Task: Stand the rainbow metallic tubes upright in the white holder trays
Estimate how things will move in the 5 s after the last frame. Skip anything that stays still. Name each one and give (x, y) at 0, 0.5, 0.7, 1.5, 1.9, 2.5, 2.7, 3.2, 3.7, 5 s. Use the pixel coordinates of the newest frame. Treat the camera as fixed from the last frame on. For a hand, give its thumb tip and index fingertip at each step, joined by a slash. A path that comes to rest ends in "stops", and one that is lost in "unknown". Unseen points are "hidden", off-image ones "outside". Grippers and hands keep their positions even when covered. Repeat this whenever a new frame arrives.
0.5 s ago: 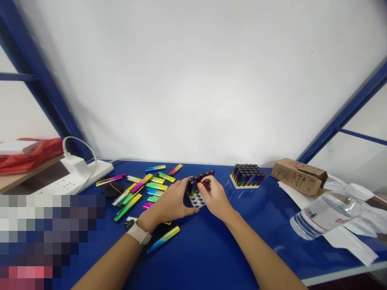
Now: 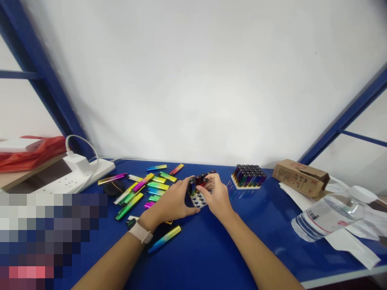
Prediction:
blue-gold metallic tube: (164, 239) (164, 239) (164, 239) (164, 239) (170, 242) (184, 213) (209, 177) (211, 177) (217, 180) (225, 182)
left hand: (198, 210)/(197, 178) (198, 209)/(197, 177) (198, 208)/(196, 177) (170, 181)/(168, 172) (182, 185)/(181, 175) (181, 184)/(181, 175) (184, 187)/(187, 172) (200, 207)/(192, 171) (197, 204)/(193, 172) (195, 204)/(192, 175)
right hand: (199, 186)/(205, 181) (201, 186)/(199, 178) (200, 187)/(200, 176) (199, 195)/(199, 195) (165, 263)/(167, 240) (184, 216)/(186, 219) (212, 178)/(209, 182) (212, 175)/(208, 171) (209, 177)/(210, 177) (222, 173)/(221, 186)

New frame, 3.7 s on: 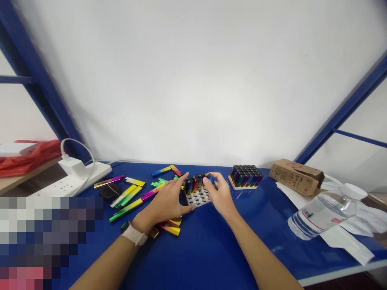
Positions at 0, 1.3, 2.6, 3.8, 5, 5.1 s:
blue-gold metallic tube: (212, 180) (219, 183) (201, 185) hidden hidden hidden
green-gold metallic tube: hidden hidden hidden (172, 172) (219, 183) (219, 183)
left hand: (194, 206)/(190, 173) (192, 205)/(189, 177) (180, 191)/(189, 174) (172, 177)/(172, 173) (196, 212)/(189, 173) (195, 211)/(189, 173)
right hand: (205, 178)/(206, 178) (218, 174)/(218, 187) (199, 187)/(203, 185) (207, 182)/(206, 187) (222, 170)/(214, 184) (220, 171)/(215, 186)

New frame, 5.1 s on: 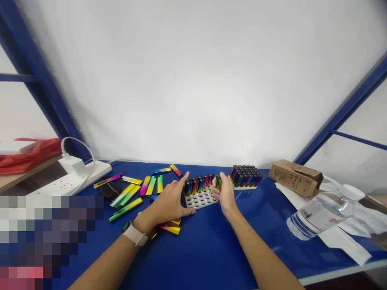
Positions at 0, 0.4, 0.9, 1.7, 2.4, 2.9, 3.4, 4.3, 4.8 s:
green-gold metallic tube: (218, 183) (220, 182) (216, 183) (210, 184) hidden hidden hidden hidden hidden
red-gold metallic tube: (176, 170) (176, 170) (176, 170) (176, 170) (181, 178) (180, 182) (180, 182) (206, 182) (217, 182)
left hand: (195, 211)/(189, 173) (195, 211)/(189, 173) (194, 211)/(189, 174) (193, 206)/(187, 174) (180, 195)/(188, 186) (176, 186)/(180, 182) (175, 170)/(172, 169) (194, 194)/(190, 173) (189, 190)/(188, 178)

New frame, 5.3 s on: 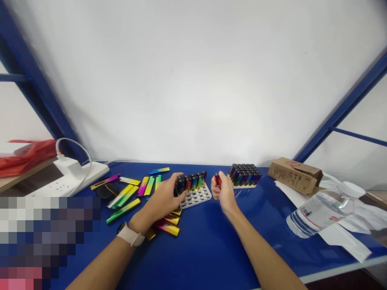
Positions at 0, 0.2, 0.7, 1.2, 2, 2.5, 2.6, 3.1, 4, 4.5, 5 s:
red-gold metallic tube: (218, 180) (218, 181) (220, 178) (215, 180) (211, 184) (209, 183) (209, 184) (208, 185) hidden hidden hidden
green-gold metallic tube: (158, 182) (158, 182) (158, 182) (158, 182) hidden hidden hidden (165, 179) (185, 187) (197, 196) (201, 196)
left hand: (187, 191)/(184, 174) (191, 195)/(184, 174) (190, 206)/(186, 173) (193, 209)/(189, 175) (185, 207)/(180, 172) (181, 195)/(178, 173) (176, 184)/(174, 174) (163, 183)/(167, 177) (189, 190)/(186, 179) (192, 200)/(182, 196) (187, 191)/(181, 184)
right hand: (218, 173)/(215, 186) (217, 174)/(216, 186) (214, 174)/(213, 183) (211, 177)/(211, 181) (208, 183)/(210, 185) (207, 188)/(210, 187) (208, 189)/(210, 188) (217, 180)/(213, 171) (200, 192)/(195, 187) (198, 190)/(198, 195) (198, 196)/(203, 204)

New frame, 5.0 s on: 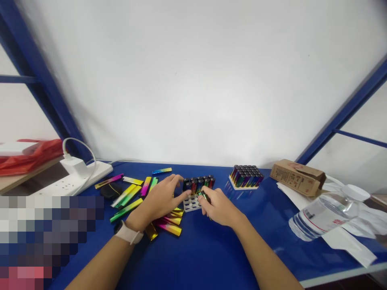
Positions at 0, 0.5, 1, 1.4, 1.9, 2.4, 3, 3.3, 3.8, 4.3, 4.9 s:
green-gold metallic tube: (204, 197) (207, 195) (212, 187) (217, 186) (215, 184) (206, 191) (199, 194) (196, 193) (194, 192) hidden hidden
left hand: (189, 192)/(184, 185) (191, 199)/(184, 189) (192, 202)/(185, 190) (192, 202)/(185, 189) (192, 204)/(185, 189) (195, 211)/(188, 191) (194, 212)/(188, 197) (186, 198)/(187, 190) (166, 183)/(165, 175) (160, 183)/(160, 176) (162, 174)/(166, 171)
right hand: (200, 197)/(205, 204) (204, 188)/(206, 194) (212, 176)/(203, 184) (216, 176)/(216, 192) (212, 178)/(212, 187) (201, 186)/(204, 194) (193, 195)/(196, 195) (190, 197)/(196, 195) (189, 197)/(198, 195) (202, 185)/(203, 193) (202, 186)/(202, 195)

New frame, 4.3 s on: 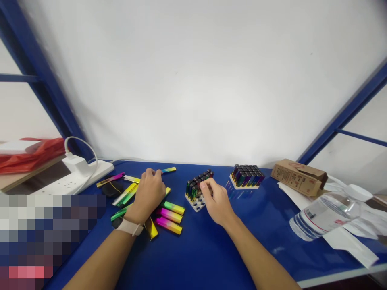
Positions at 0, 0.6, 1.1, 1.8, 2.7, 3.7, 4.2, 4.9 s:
green-gold metallic tube: hidden (156, 182) (191, 178) (201, 187) (209, 181) (206, 184) (205, 186) (199, 187)
left hand: (161, 181)/(161, 175) (163, 173)/(167, 170) (183, 173)/(181, 171) (190, 181)/(188, 177) (193, 194)/(192, 186) (195, 205)/(192, 183) (194, 206)/(194, 183) (174, 195)/(177, 192)
right hand: (203, 184)/(203, 192) (203, 185)/(203, 194) (197, 192)/(197, 191) (198, 192)/(197, 186) (206, 182)/(203, 186) unknown

